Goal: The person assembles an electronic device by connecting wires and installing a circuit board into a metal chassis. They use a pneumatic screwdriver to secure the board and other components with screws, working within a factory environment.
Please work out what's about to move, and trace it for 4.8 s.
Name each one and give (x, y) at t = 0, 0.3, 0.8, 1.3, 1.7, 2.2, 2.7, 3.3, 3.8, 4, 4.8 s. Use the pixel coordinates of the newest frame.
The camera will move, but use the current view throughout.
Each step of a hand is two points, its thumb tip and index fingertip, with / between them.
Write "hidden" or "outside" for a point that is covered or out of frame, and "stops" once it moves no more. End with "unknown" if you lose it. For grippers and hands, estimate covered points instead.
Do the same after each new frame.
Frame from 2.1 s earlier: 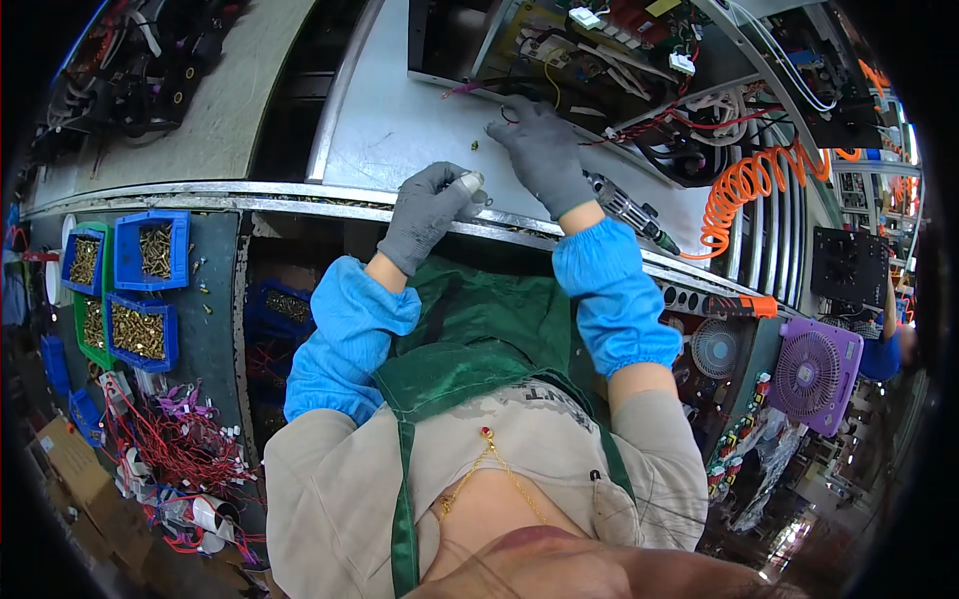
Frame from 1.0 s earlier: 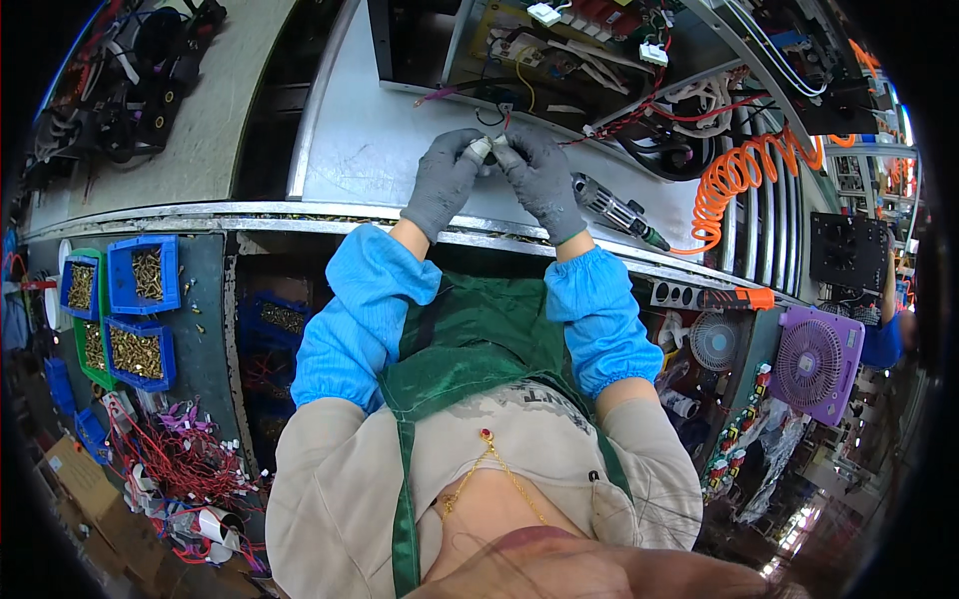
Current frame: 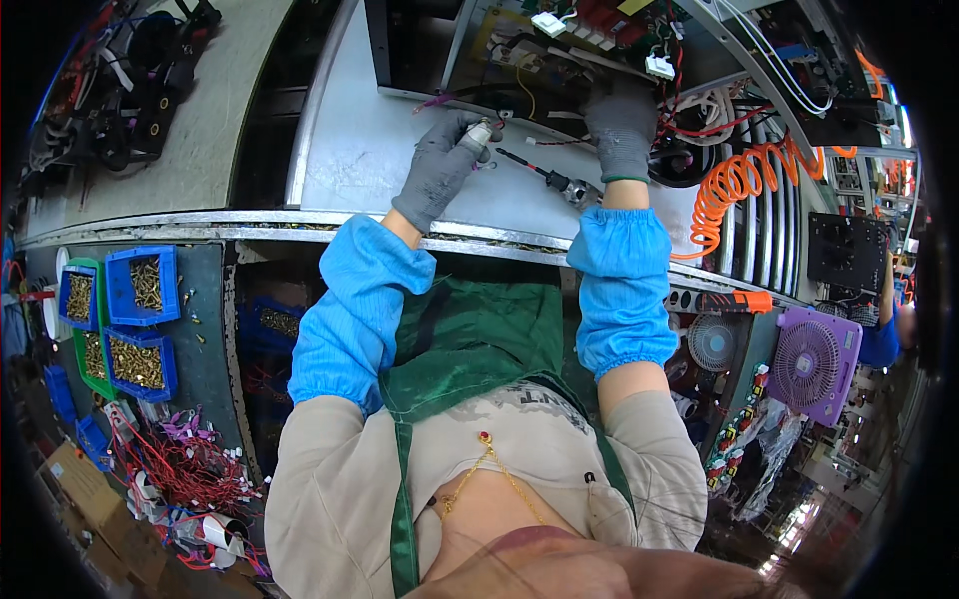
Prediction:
small white cylindrical component: (477, 136) (470, 135) (472, 136) (478, 138) (483, 137) (487, 141) (479, 147) (471, 138) (467, 124) (470, 121) (479, 111)
red wire with purple terminal: hidden hidden (531, 83) (509, 128) (509, 118) (510, 130) (532, 109) (531, 93) (534, 81) (534, 80) (547, 80)
thin dark wire with purple terminal: (439, 100) (439, 100) (439, 100) (439, 100) (439, 100) (439, 100) (439, 100) (439, 100) (486, 109) (491, 107) (500, 99)
left hand: (485, 130)/(490, 127) (478, 133)/(481, 129) (481, 133)/(483, 127) (486, 135)/(487, 126) (490, 136)/(489, 127) (494, 141)/(492, 123) (494, 145)/(495, 135) (478, 132)/(479, 128) (473, 119)/(471, 111) (478, 114)/(475, 106) (493, 105)/(490, 88)
right hand: (594, 77)/(605, 80) (593, 99)/(610, 91) (534, 94)/(532, 87) (528, 128)/(532, 119) (520, 113)/(531, 117) (522, 127)/(533, 128) (572, 101)/(566, 97) (472, 112)/(476, 107) (504, 119)/(505, 106) (505, 126)/(504, 110) (507, 120)/(509, 114)

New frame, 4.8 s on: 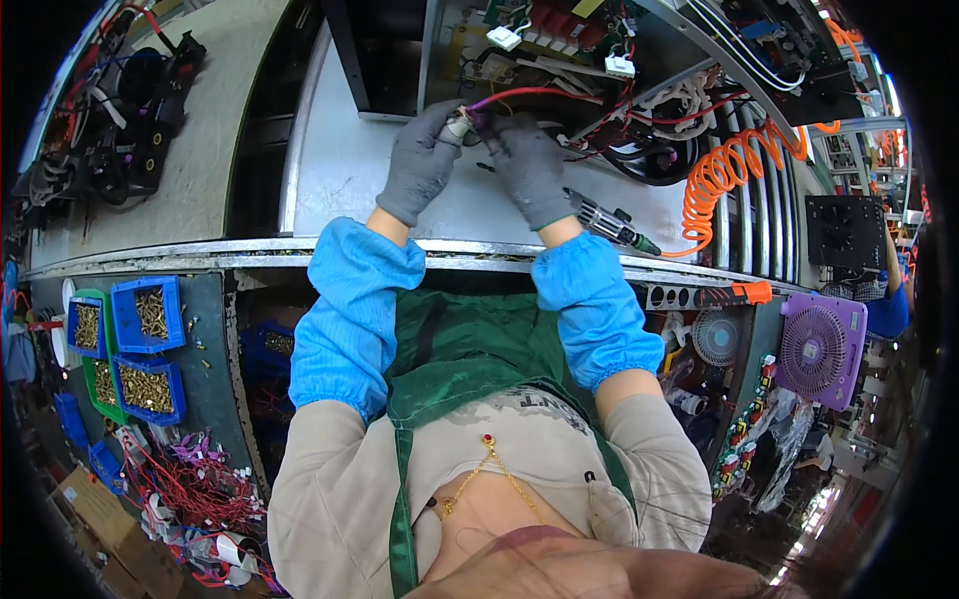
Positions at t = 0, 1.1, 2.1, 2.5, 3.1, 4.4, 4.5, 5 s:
small white cylindrical component: (456, 129) (455, 106) (464, 90) (463, 99) (494, 99) hidden hidden hidden
red wire with purple terminal: (520, 91) (515, 77) (532, 67) (531, 75) (548, 76) hidden hidden hidden
left hand: (468, 122)/(466, 105) (465, 100)/(466, 97) (472, 87)/(470, 82) (474, 97)/(471, 88) (490, 114)/(495, 95) (489, 120)/(492, 98) stops
right hand: (486, 135)/(489, 128) (621, 167)/(625, 158) (597, 156)/(595, 150) (595, 180)/(589, 171) (495, 140)/(501, 131) (501, 94)/(508, 83) stops

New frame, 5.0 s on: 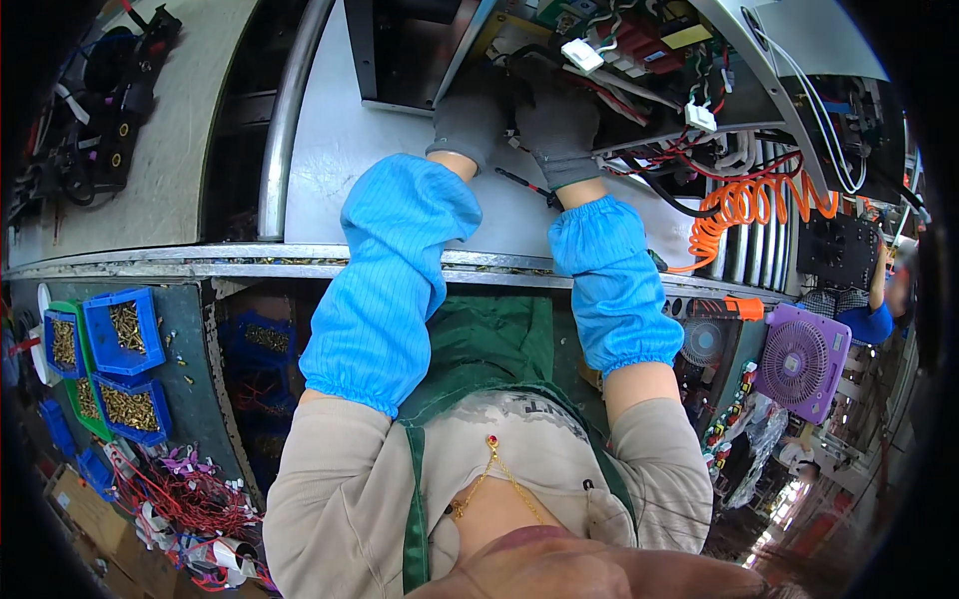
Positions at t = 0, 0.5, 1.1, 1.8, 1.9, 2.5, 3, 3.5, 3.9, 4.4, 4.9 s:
pneumatic screwdriver with orange coiled hose: (551, 199) (551, 199) (591, 218) (568, 279) (552, 261) (537, 222) (483, 219) (483, 214) (483, 214) (471, 209) (464, 211)
left hand: (497, 106)/(495, 90) (498, 103)/(495, 96) (491, 97)/(486, 94) (488, 89)/(480, 88) (486, 88)/(476, 86) (494, 89)/(486, 82) (491, 90)/(485, 79) (489, 98)/(485, 84) (478, 103)/(475, 85) (476, 116)/(503, 69) (476, 113)/(501, 71)
right hand: (513, 88)/(523, 71) (508, 79)/(527, 67) (584, 213)/(602, 183) (584, 307)/(566, 252) (546, 298)/(560, 227) (555, 253)/(537, 182) (465, 238)/(512, 170) (491, 237)/(494, 178) (494, 239)/(479, 200) (463, 239)/(495, 175) (452, 233)/(498, 168)

